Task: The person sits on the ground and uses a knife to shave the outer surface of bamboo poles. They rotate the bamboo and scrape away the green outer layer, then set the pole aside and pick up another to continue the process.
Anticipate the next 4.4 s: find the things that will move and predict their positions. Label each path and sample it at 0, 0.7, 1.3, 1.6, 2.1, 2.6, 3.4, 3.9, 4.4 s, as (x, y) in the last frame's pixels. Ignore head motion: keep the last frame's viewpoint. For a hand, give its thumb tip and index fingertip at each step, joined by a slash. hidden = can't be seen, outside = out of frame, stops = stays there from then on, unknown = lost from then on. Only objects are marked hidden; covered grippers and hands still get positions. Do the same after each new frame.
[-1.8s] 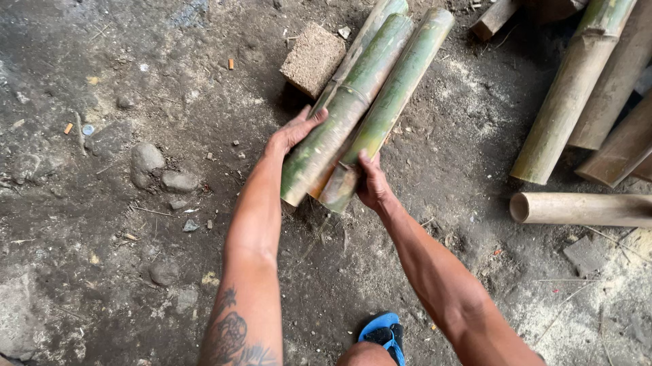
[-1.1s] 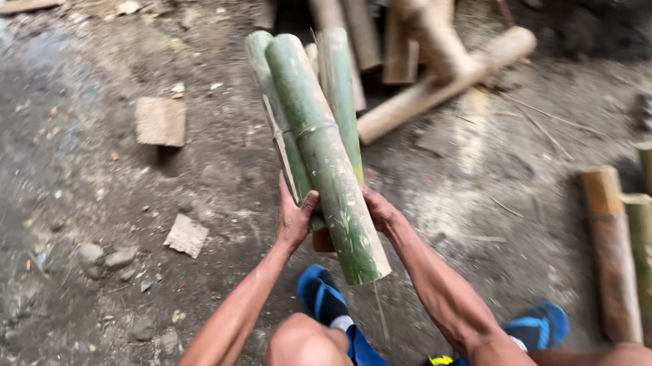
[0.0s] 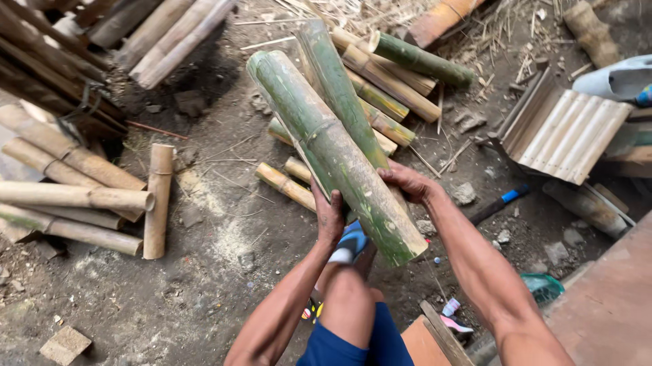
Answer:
bundle of cut bamboo poles: (336, 142) (359, 101) (360, 91) stops
left hand: (337, 195)/(317, 168) (379, 119)/(358, 121) (429, 86)/(414, 91) outside/(463, 6) outside (425, 30)/(413, 26) (445, 106)/(439, 107) (445, 110)/(441, 109) (444, 79)/(439, 78)
right hand: (380, 172)/(364, 156) (396, 105)/(392, 99) (458, 50)/(447, 48) outside outside (429, 30)/(430, 32) (451, 100)/(446, 98) (442, 99)/(439, 99) (435, 67)/(436, 58)

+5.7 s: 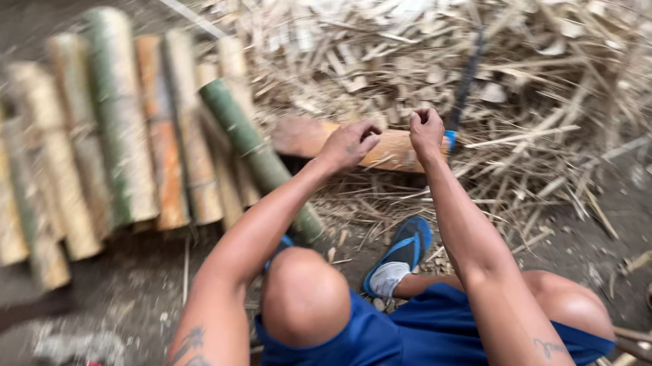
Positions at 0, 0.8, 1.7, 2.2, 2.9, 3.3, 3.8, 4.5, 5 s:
dark green bamboo pole: (260, 161) (260, 161) (260, 161) (260, 161) (260, 161) (260, 161) (260, 161) (272, 151) (311, 99)
pointed knife with blue and black handle: (464, 91) (465, 87) (111, 250) outside outside outside hidden hidden hidden
blunt-tipped machete with blue handle: outside outside outside outside outside outside (319, 92) (362, 164) (409, 154)
left hand: (377, 138)/(376, 132) (398, 131)/(399, 127) (183, 237)/(170, 241) (207, 345)/(198, 359) outside (53, 324)/(52, 326) (292, 177)/(299, 174) (301, 188)/(329, 174) (323, 106)/(276, 34)
right hand: (414, 114)/(417, 115) (465, 121)/(470, 118) (176, 248)/(170, 234) outside outside (83, 310)/(66, 289) (328, 140)/(346, 130) (370, 203)/(379, 196) (392, 203)/(403, 192)

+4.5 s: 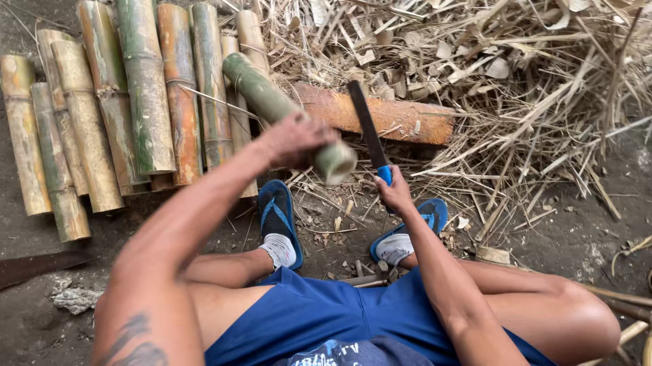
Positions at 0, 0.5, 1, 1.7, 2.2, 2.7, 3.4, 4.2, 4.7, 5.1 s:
dark green bamboo pole: (285, 115) (327, 48) (320, 72) (334, 67) (337, 62) (345, 65) (308, 67) (335, 69) (329, 65) (326, 60)
blunt-tipped machete with blue handle: (370, 135) (415, 122) (363, 85) (411, 68) (400, 77) (374, 101) (369, 118) (421, 59) (408, 62) (376, 64)
left hand: (311, 155)/(339, 140) (338, 53)/outside (324, 67)/outside (354, 55)/outside (362, 54)/outside (373, 46)/outside (297, 47)/outside (355, 57)/outside (344, 50)/outside (338, 46)/outside
right hand: (376, 179)/(385, 173) (398, 178)/(409, 167) (367, 160)/(376, 144) (389, 120)/(396, 117) (390, 121)/(394, 114) (372, 127)/(380, 123) (372, 161)/(383, 158) (403, 125)/(411, 118) (394, 133)/(404, 123) (383, 143)/(388, 142)

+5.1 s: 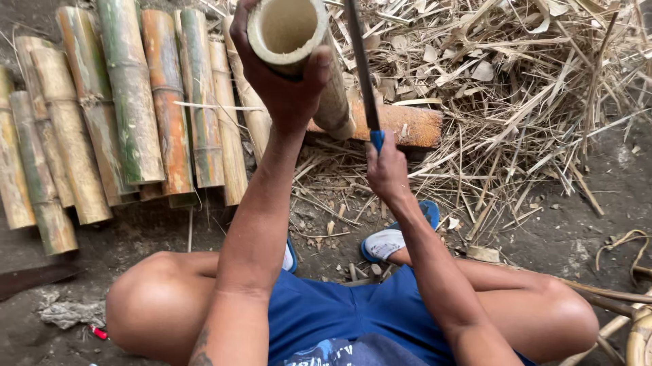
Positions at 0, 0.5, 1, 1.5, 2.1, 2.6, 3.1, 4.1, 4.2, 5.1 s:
dark green bamboo pole: (314, 73) (324, 80) (322, 78) (289, 88) (301, 106) (298, 105) (282, 100) (293, 102) (283, 101) (274, 107)
blunt-tipped machete with blue handle: (364, 73) (355, 65) (355, 76) (360, 136) (353, 95) (339, 93) (311, 84) (323, 93) (344, 95) (360, 122)
left hand: (324, 61)/(251, 7) (342, 63)/(270, 8) (339, 67)/(270, 8) (262, 67)/(173, 37) (301, 98)/(237, 40) (304, 114)/(238, 55) (271, 97)/(207, 53) (303, 88)/(216, 77) (287, 85)/(205, 77) (252, 114)/(172, 66)
right hand: (373, 149)/(379, 147) (367, 133)/(373, 128) (365, 148)/(374, 143) (368, 186)/(376, 174) (364, 168)/(372, 152) (355, 170)/(362, 159) (339, 163)/(345, 148) (336, 165)/(346, 150) (341, 159)/(349, 147) (360, 167)/(369, 158)

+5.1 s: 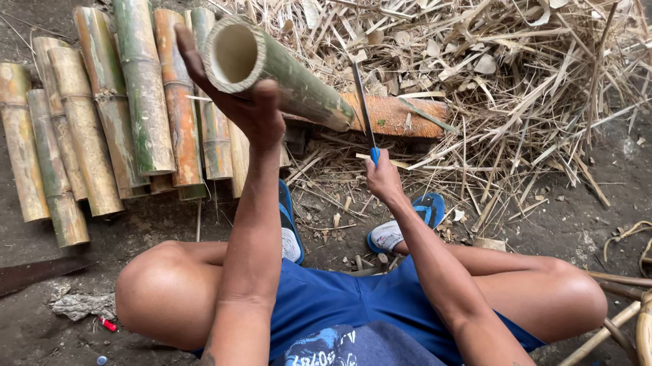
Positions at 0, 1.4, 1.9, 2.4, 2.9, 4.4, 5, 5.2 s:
dark green bamboo pole: (285, 83) (279, 85) (295, 82) (305, 79) (298, 79) (313, 82) (301, 85) (300, 83)
blunt-tipped machete with blue handle: (365, 112) (359, 116) (336, 75) (338, 70) (328, 74) (335, 75) (369, 106) (348, 69)
left hand: (265, 89)/(188, 43) (257, 78)/(201, 60) (288, 89)/(214, 41) (315, 82)/(246, 44) (299, 79)/(223, 56) (319, 90)/(251, 42) (294, 88)/(226, 50) (303, 79)/(227, 42)
right hand: (366, 156)/(374, 147) (357, 161)/(368, 156) (355, 151)/(362, 135) (354, 152)/(361, 142) (342, 148)/(349, 136) (355, 147)/(363, 129) (367, 144)/(376, 140) (359, 138)/(370, 129)

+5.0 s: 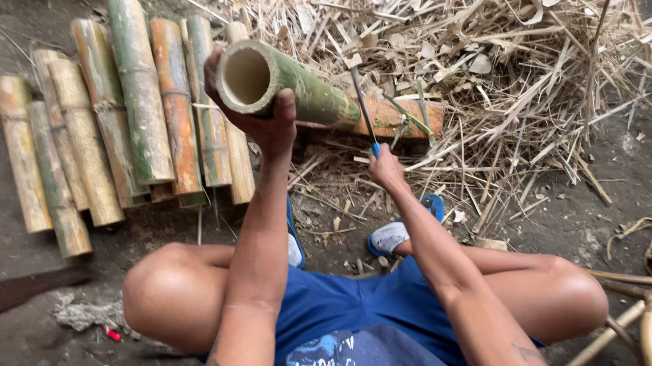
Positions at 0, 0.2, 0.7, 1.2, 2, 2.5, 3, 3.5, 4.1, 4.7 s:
dark green bamboo pole: (292, 94) (291, 91) (293, 91) (293, 96) (296, 96) (297, 94) (275, 94) (291, 92) (282, 101) (290, 88)
blunt-tipped machete with blue handle: (365, 110) (343, 75) (367, 123) (305, 83) (333, 77) (340, 84) (367, 119) (323, 106) (365, 117) (350, 103)
left hand: (286, 97)/(217, 61) (294, 87)/(218, 53) (277, 94)/(211, 51) (282, 105)/(220, 57) (292, 99)/(218, 71) (298, 93)/(222, 70) (236, 94)/(176, 60) (283, 99)/(225, 54) (269, 98)/(203, 62) (291, 81)/(216, 61)
right hand: (364, 148)/(372, 143) (355, 142)/(366, 133) (372, 168)/(381, 168) (340, 156)/(348, 144) (350, 155)/(357, 144) (351, 163)/(360, 155) (368, 163)/(377, 158) (337, 155)/(346, 135) (362, 150)/(372, 146) (357, 153)/(365, 146)

